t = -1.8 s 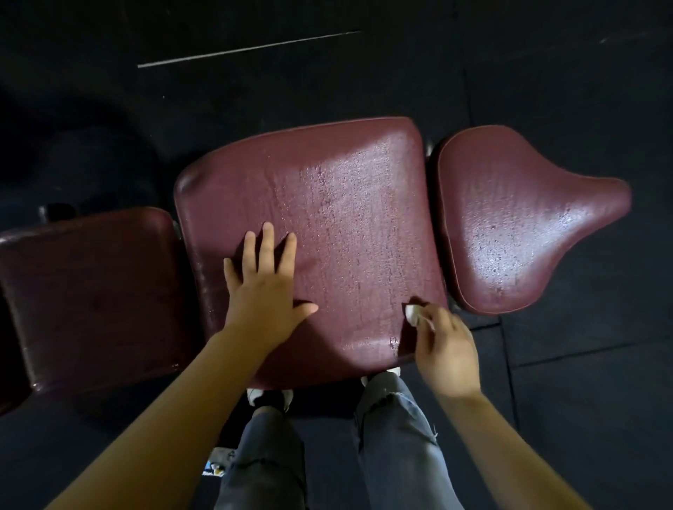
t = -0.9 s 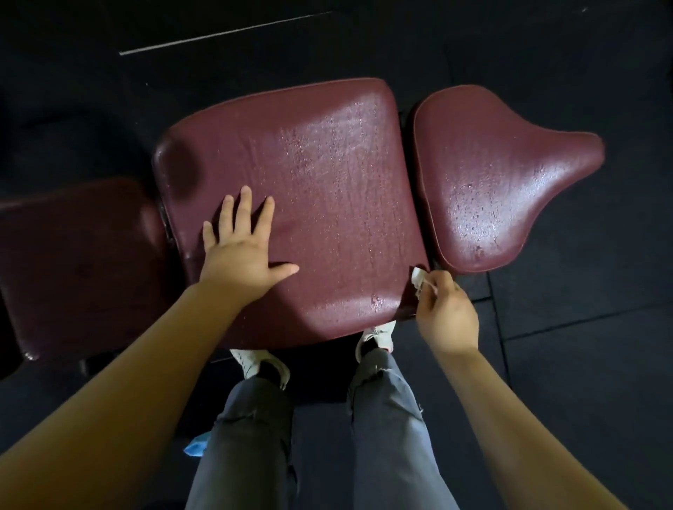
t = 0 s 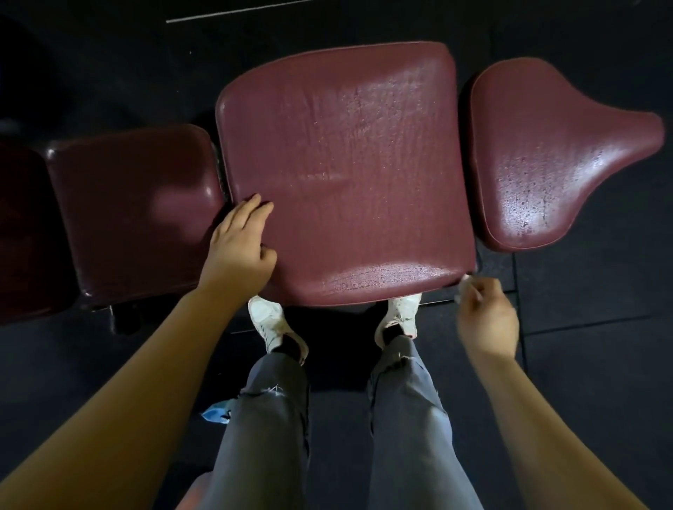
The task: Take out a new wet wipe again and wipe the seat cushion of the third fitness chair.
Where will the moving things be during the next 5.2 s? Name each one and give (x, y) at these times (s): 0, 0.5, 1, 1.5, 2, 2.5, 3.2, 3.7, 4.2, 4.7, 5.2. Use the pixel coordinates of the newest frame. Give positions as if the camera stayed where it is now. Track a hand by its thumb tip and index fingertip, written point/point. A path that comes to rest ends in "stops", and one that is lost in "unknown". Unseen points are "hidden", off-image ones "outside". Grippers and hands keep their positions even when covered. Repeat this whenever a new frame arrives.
small crumpled white wet wipe: (464, 287) (264, 292) (298, 243) (412, 205) (437, 190) (403, 166) (435, 131) (426, 93) (229, 118) (323, 34) (391, 38)
left hand: (261, 246)/(267, 201) (230, 245)/(233, 202) (228, 244)/(237, 203) (214, 248)/(234, 203) (228, 246)/(230, 213) (241, 256)/(233, 218) (244, 260)/(233, 216) (246, 260)/(234, 214) (248, 259)/(234, 215) (247, 260)/(234, 219) (233, 231)/(234, 213)
right hand: (468, 287)/(469, 291) (288, 302)/(273, 293) (305, 256)/(303, 249) (413, 211)/(419, 216) (442, 199)/(449, 201) (414, 174)/(416, 170) (439, 141)/(446, 144) (436, 97)/(445, 99) (244, 116)/(244, 115) (332, 34)/(342, 40) (410, 41)/(413, 37)

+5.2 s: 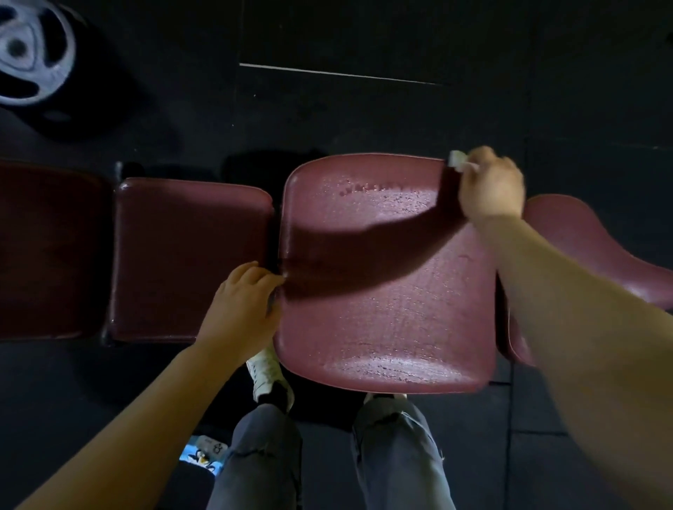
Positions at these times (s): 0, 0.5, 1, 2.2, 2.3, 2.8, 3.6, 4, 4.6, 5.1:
small crumpled white wet wipe: (459, 160) (575, 240) (582, 346) (537, 211) (580, 202) (511, 233) (612, 253) (539, 247) (581, 269) outside
left hand: (275, 299)/(279, 279) (368, 301)/(381, 273) (472, 334)/(485, 302) (517, 307)/(513, 274) (516, 312)/(508, 281) (508, 330)/(506, 298) (512, 344)/(514, 308) (506, 337)/(506, 301) (505, 343)/(508, 308) (509, 344)/(509, 310)
right hand: (476, 169)/(478, 164) (587, 246)/(586, 254) (586, 355)/(588, 356) (553, 212)/(550, 209) (597, 205)/(593, 207) (521, 235)/(513, 231) (632, 269)/(628, 263) (546, 257)/(553, 260) (589, 277)/(589, 281) outside

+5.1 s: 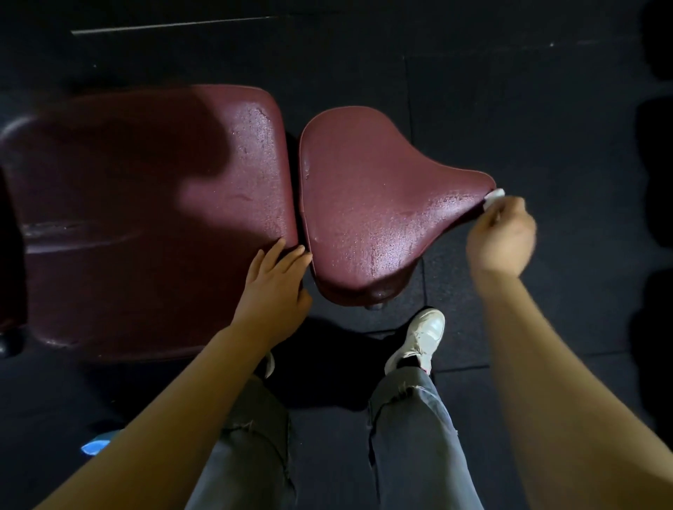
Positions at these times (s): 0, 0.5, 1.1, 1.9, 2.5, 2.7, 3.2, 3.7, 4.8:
small crumpled white wet wipe: (494, 198) (323, 228) (304, 260) (391, 278) (365, 302) (400, 278) (293, 216) (345, 292) (379, 293)
left hand: (303, 285)/(307, 247) (297, 292)/(302, 256) (284, 287)/(285, 250) (292, 284)/(298, 247) (294, 286)/(302, 247) (295, 285)/(301, 246) (271, 268)/(275, 229) (277, 257)/(278, 219) (305, 245)/(304, 206)
right hand: (499, 213)/(495, 211) (345, 236)/(341, 235) (322, 272)/(317, 258) (406, 294)/(405, 286) (383, 305)/(373, 291) (414, 282)/(410, 276) (304, 209)/(306, 218) (363, 283)/(357, 285) (399, 278)/(391, 282)

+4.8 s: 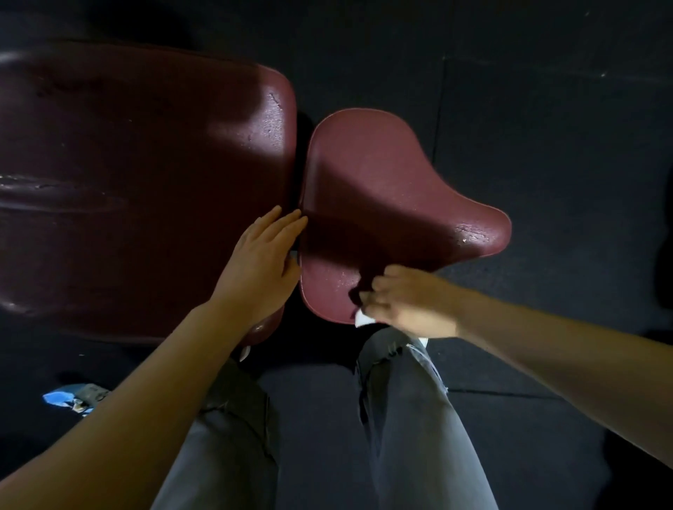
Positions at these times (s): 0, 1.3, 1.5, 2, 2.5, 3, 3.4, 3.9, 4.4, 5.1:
small crumpled white wet wipe: (364, 318) (411, 273) (452, 180) (474, 240) (495, 239) (405, 285) (323, 331) (455, 379) hidden hidden
left hand: (295, 253)/(302, 210) (331, 251)/(342, 203) (339, 250)/(351, 204) (347, 254)/(361, 210) (351, 257)/(364, 212) (342, 255)/(363, 209) (312, 290)/(331, 245) (242, 368)/(305, 298) unknown
right hand: (388, 306)/(379, 307) (430, 264)/(421, 261) (472, 182)/(472, 184) (498, 239)/(498, 238) (509, 249)/(507, 249) (414, 293)/(413, 291) (338, 336)/(334, 335) (468, 401)/(466, 426) unknown

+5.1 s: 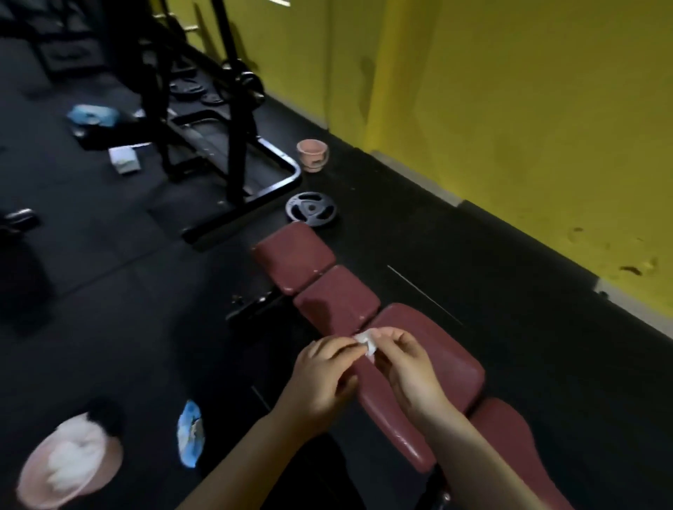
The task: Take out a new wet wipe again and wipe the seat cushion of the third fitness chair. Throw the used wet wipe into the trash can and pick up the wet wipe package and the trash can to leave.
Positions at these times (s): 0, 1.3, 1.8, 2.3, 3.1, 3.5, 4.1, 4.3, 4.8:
small crumpled white wet wipe: (366, 343) outside outside hidden hidden hidden hidden hidden hidden
loose unfolded white used wipe: (76, 427) (76, 427) (76, 427) (76, 427) (76, 427) (77, 423) (67, 453) (67, 453) hidden
left hand: (362, 373)/(367, 343) outside outside outside (60, 444)/(50, 427) (68, 429)/(68, 413) (86, 462)/(88, 460) (95, 459)/(94, 452) (85, 481)/(99, 450)
right hand: (372, 334)/(370, 339) outside outside outside/(32, 376) (122, 440)/(133, 429) (124, 436)/(132, 424) (145, 442)/(154, 430) (164, 437)/(169, 429) (185, 435)/(195, 428)

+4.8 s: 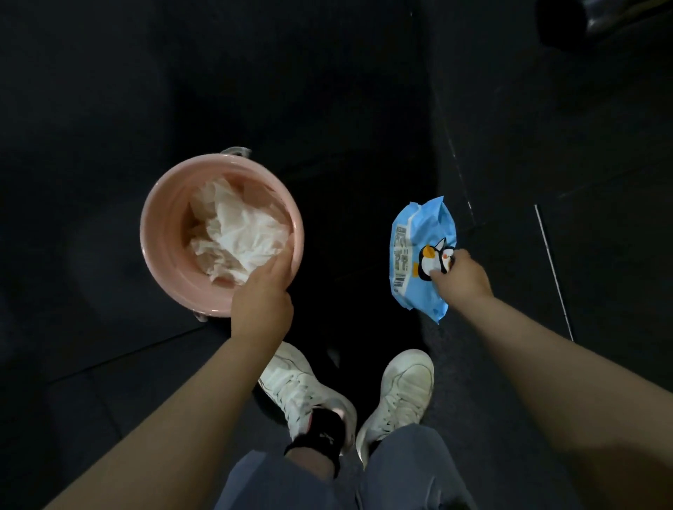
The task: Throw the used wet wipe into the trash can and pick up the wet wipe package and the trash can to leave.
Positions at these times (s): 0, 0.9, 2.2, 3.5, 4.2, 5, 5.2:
blue wet wipe package with penguin: (423, 259) (368, 212) hidden hidden hidden hidden hidden
pink trash can with used wipes: (222, 234) (271, 222) hidden hidden hidden hidden hidden
left hand: (272, 294)/(291, 240) (236, 248)/(187, 208) unknown
right hand: (433, 271)/(448, 263) (343, 224)/(354, 239) unknown

